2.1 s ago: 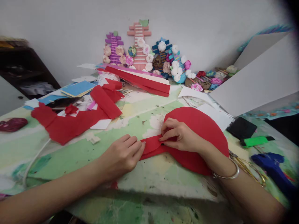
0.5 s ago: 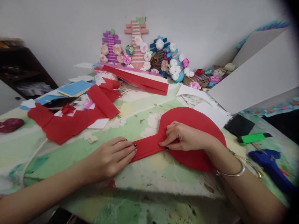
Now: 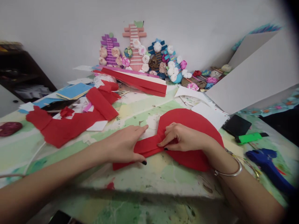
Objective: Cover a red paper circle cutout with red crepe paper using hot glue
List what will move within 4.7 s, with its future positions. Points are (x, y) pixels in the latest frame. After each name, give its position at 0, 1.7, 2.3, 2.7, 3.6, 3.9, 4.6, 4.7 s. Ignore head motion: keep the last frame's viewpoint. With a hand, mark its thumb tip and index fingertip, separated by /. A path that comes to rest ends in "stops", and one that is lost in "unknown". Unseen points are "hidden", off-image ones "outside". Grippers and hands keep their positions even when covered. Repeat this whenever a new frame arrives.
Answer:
red circle cutout with white tab: (192, 128) (176, 117) stops
rectangular red crepe paper piece: (143, 149) (133, 130) (136, 125) (133, 121) (129, 120) (127, 120) (124, 130) (124, 130)
blue hot glue gun: (266, 162) (266, 162) (259, 161) (250, 159) (139, 116) (139, 116) (135, 113) (134, 112)
left hand: (144, 159)/(147, 130) (151, 133)/(148, 136) (143, 117)/(136, 125) (139, 107)/(140, 100) (134, 104)/(135, 100) (133, 104)/(139, 99) (142, 114)/(146, 113) (142, 114)/(145, 113)

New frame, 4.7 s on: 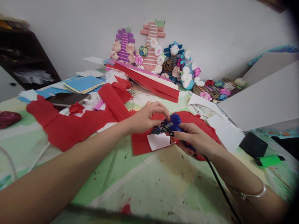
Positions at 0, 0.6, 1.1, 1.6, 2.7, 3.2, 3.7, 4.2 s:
rectangular red crepe paper piece: (143, 138) (143, 140) (145, 143) (146, 141) (146, 143) (144, 144) (146, 144) (147, 133)
blue hot glue gun: (172, 126) (177, 124) (191, 124) (206, 122) (197, 127) (182, 128) (183, 130) (228, 151)
left hand: (165, 123)/(169, 122) (166, 122)/(171, 123) (175, 123)/(179, 123) (184, 121)/(190, 120) (173, 123)/(178, 122) (167, 125)/(171, 126) (170, 128)/(172, 128) (151, 112)/(150, 109)
right hand: (172, 136)/(173, 138) (175, 137)/(175, 138) (184, 137)/(184, 139) (192, 134)/(194, 136) (183, 139)/(184, 142) (176, 142)/(176, 145) (176, 144)/(176, 147) (209, 162)/(205, 158)

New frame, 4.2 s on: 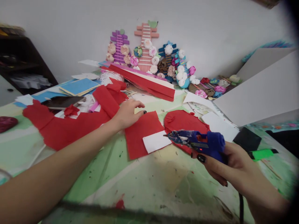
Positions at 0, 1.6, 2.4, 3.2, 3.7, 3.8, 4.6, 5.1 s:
rectangular red crepe paper piece: (142, 132) (146, 141) (163, 151) (162, 156) (162, 157) (161, 158) (159, 166) (156, 159)
blue hot glue gun: (203, 142) (296, 196) stops
left hand: (144, 111)/(144, 108) (158, 138)/(160, 138) (153, 154)/(160, 147) (153, 156)/(160, 157) (151, 162)/(161, 158) (149, 168)/(160, 160) (167, 159)/(167, 137) (154, 141)/(153, 140)
right hand: (196, 156)/(195, 152) (232, 159)/(238, 140) (178, 144)/(174, 145) (181, 148)/(173, 151) (183, 151)/(173, 153) (183, 151)/(173, 153) stops

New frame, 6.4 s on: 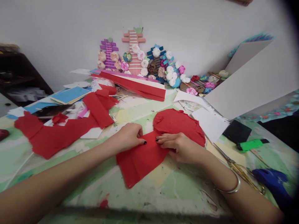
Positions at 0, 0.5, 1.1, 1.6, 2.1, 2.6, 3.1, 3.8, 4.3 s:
left hand: (144, 141)/(141, 138) (138, 139)/(137, 142) (154, 163)/(159, 159) (162, 131)/(161, 130) (155, 136)/(152, 137) (152, 131)/(153, 133) (155, 133)/(156, 134) (148, 134)/(147, 135) (144, 124)/(142, 129)
right hand: (169, 150)/(159, 151) (170, 151)/(158, 152) (170, 146)/(164, 144) (178, 134)/(172, 129) (173, 139)/(168, 135) (178, 133)/(172, 134) (175, 134)/(170, 134) (178, 132)/(170, 133) (184, 127)/(188, 129)

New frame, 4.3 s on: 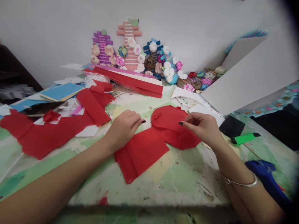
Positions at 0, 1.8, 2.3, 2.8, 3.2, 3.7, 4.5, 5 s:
rectangular red crepe paper piece: (141, 154) (150, 144) (131, 126) stops
blue hot glue gun: (263, 173) (265, 175) (272, 182) (288, 199) (184, 163) (166, 148) (145, 136) (142, 137)
left hand: (142, 120)/(140, 126) (133, 150)/(141, 148) (121, 118)/(122, 115) (114, 122)/(115, 122) (110, 125)/(111, 117) (170, 171)/(175, 148) (140, 151)/(149, 141) (136, 152)/(147, 146)
right hand: (181, 123)/(185, 125) (261, 183)/(269, 187) unknown

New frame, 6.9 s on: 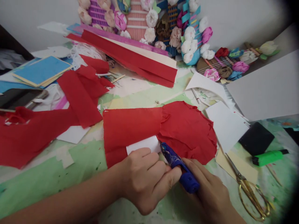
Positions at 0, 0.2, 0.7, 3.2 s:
blue hot glue gun: (179, 167) (180, 168) (185, 182) (198, 180)
left hand: (173, 176)/(179, 168) (174, 176)/(180, 171) (180, 189)/(184, 184) (128, 119)/(124, 120)
right hand: (187, 182)/(184, 160) (187, 185)/(185, 162) (195, 199)/(193, 171) (188, 184)/(195, 168)

